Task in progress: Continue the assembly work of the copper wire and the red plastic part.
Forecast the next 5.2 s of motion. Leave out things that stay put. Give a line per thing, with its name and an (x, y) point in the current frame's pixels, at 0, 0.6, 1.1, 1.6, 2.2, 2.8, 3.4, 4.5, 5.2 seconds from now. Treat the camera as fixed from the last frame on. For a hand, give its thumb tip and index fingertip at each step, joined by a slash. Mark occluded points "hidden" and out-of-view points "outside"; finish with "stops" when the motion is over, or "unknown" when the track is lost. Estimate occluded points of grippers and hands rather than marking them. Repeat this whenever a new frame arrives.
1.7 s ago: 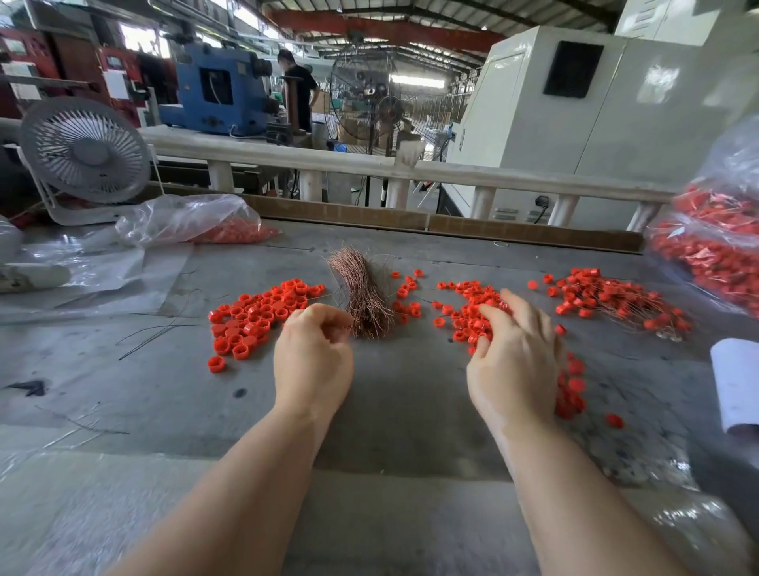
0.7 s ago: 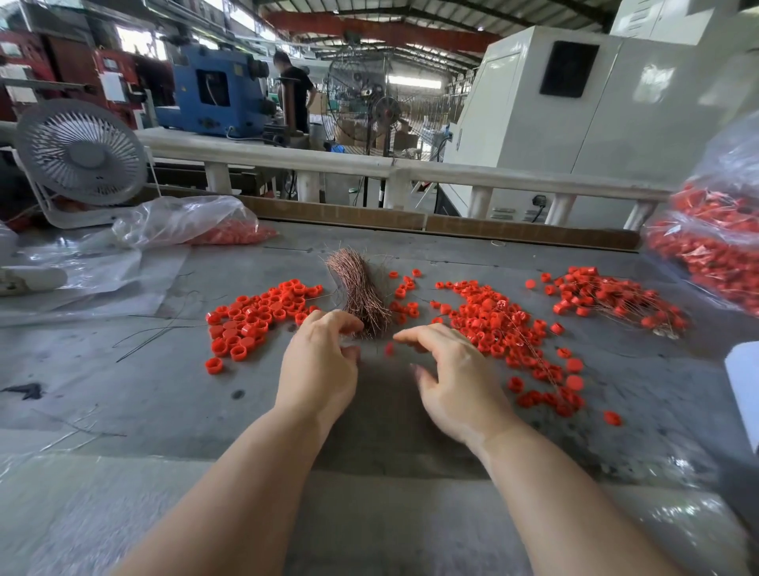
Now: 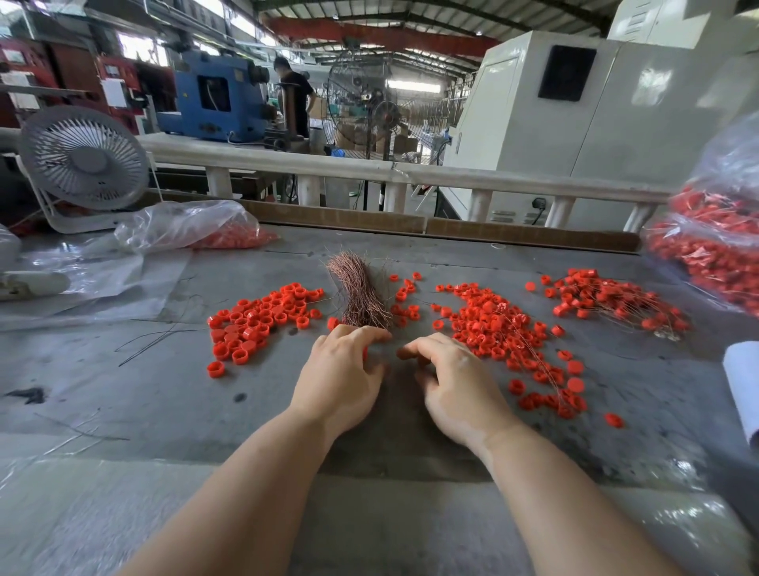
red plastic cap: (365, 355) (368, 360) hidden hidden (374, 380) (374, 380) (374, 380) hidden (384, 342)
left hand: (383, 354)/(391, 321) (391, 347)/(388, 324) (412, 342)/(394, 379) (428, 364)/(404, 368) (382, 330)/(377, 323) (374, 327)/(373, 317) (378, 342)/(377, 338) (391, 366)/(389, 357) (393, 352)/(391, 330)
right hand: (425, 368)/(397, 351) (417, 366)/(399, 359) (424, 366)/(374, 323) (407, 362)/(392, 353) (410, 346)/(404, 350) (439, 329)/(430, 330) (444, 341)/(429, 326) (429, 340)/(417, 340) (425, 330)/(415, 331)

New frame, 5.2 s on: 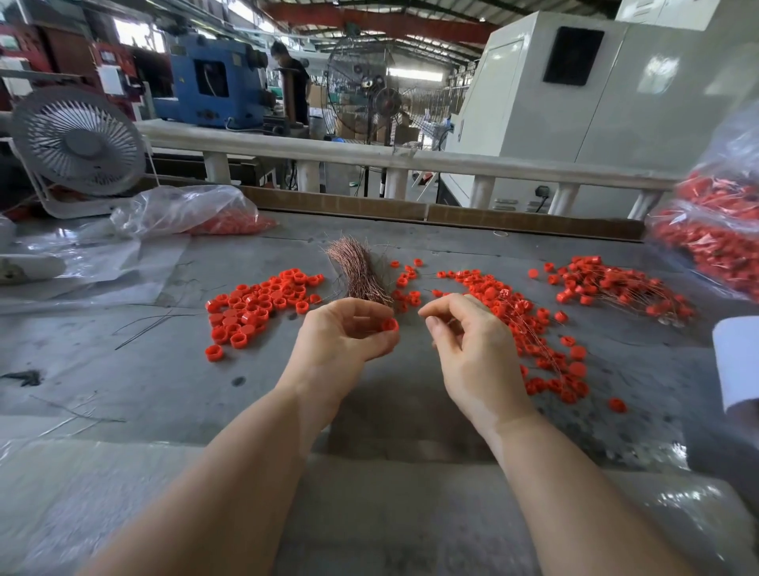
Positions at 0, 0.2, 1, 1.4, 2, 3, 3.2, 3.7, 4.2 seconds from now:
left hand: (397, 337)/(396, 315) (398, 338)/(397, 313) (396, 336)/(393, 310) (385, 325)/(396, 304) (390, 325)/(402, 303) (384, 316)/(396, 302) (391, 321)/(400, 302) (395, 326)/(407, 307) (393, 328)/(405, 307)

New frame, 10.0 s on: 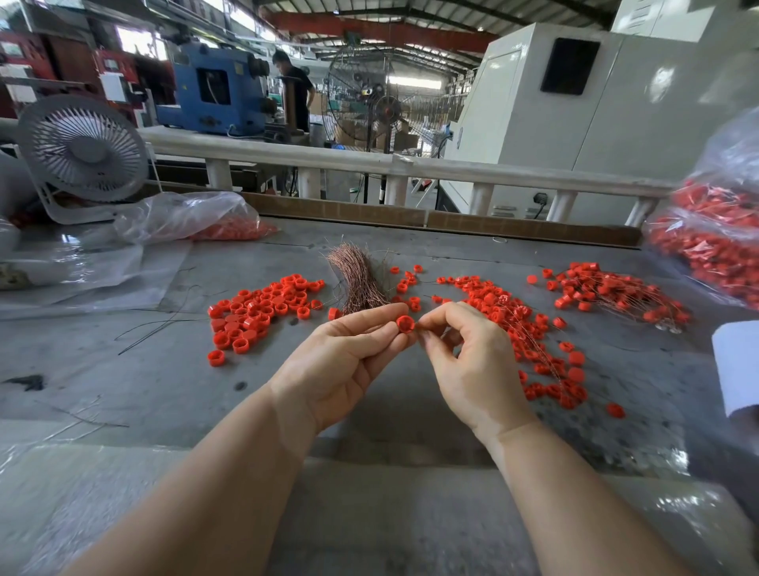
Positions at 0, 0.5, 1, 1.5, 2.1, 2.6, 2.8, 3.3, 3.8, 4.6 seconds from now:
small red plastic insert: hidden hidden hidden hidden hidden hidden hidden (441, 320) (429, 321) (413, 328)
left hand: (395, 335)/(412, 313) (391, 331)/(408, 312) (390, 331)/(407, 312) (397, 330)/(411, 311) (394, 336)/(402, 322) (391, 336)/(397, 322) (393, 336)/(401, 322) (398, 332)/(406, 318) (402, 332)/(412, 319) (408, 336)/(417, 323)
right hand: (417, 326)/(414, 330) (409, 326)/(407, 332) (409, 326)/(407, 335) (412, 333)/(404, 337) (453, 330)/(442, 325) (493, 347)/(472, 313) (484, 348)/(462, 327) (445, 326)/(436, 327) (428, 321)/(425, 316) (416, 333)/(409, 326)

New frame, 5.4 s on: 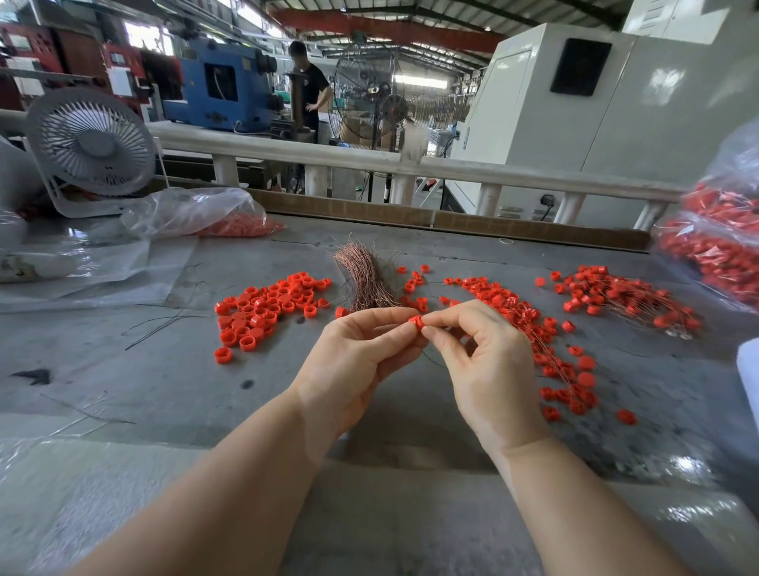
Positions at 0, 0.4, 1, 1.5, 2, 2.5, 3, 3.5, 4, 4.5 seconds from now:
red plastic cap: (415, 323) (416, 325) (416, 324) (417, 322) (417, 321) (417, 320) (412, 317) (407, 313) (405, 313) (400, 308)
left hand: (416, 329)/(423, 317) (417, 329)/(421, 317) (417, 329)/(423, 317) (417, 329)/(427, 317) (418, 328)/(428, 313) (415, 326)/(424, 310) (411, 320)/(422, 309) (404, 318)/(412, 306) (404, 318)/(412, 307) (399, 311)/(407, 303)
right hand: (425, 324)/(421, 321) (425, 326)/(421, 322) (426, 326)/(422, 324) (425, 324)/(422, 320) (426, 324)/(422, 322) (424, 322)/(421, 323) (432, 318)/(429, 319) (427, 327)/(424, 329) (424, 329)/(423, 334) (434, 330)/(431, 336)

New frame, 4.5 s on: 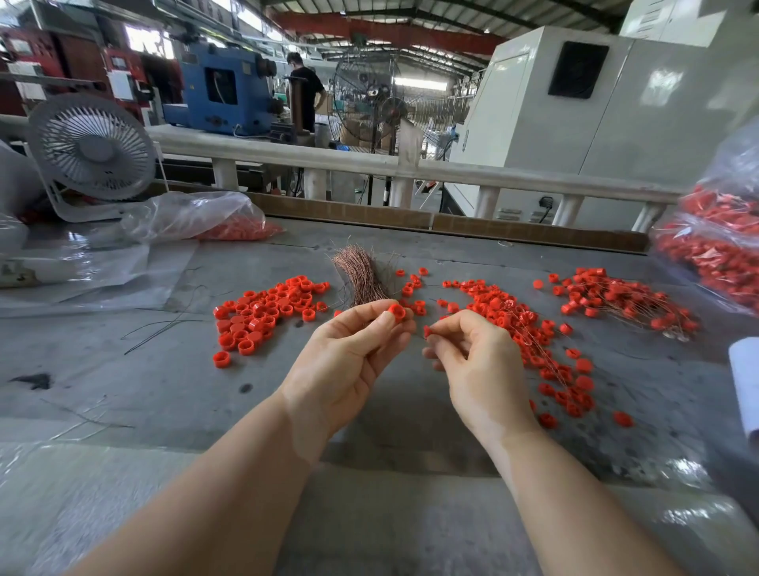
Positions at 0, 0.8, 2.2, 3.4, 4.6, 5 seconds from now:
red plastic cap: (396, 311) (398, 324) (407, 324) (412, 324) stops
thin copper wire: hidden (425, 358) (422, 332) (425, 334) hidden hidden
small red plastic insert: (427, 331) (442, 361) (442, 361) hidden hidden hidden
left hand: (395, 314)/(403, 306) (396, 325)/(401, 320) (401, 332)/(416, 318) (403, 329)/(416, 317) (407, 339)/(424, 312) (409, 331)/(420, 312)
right hand: (430, 333)/(427, 339) (451, 343)/(440, 338) (426, 329)/(419, 331) (428, 332)/(422, 337) (420, 330)/(416, 337) (414, 330)/(417, 332)

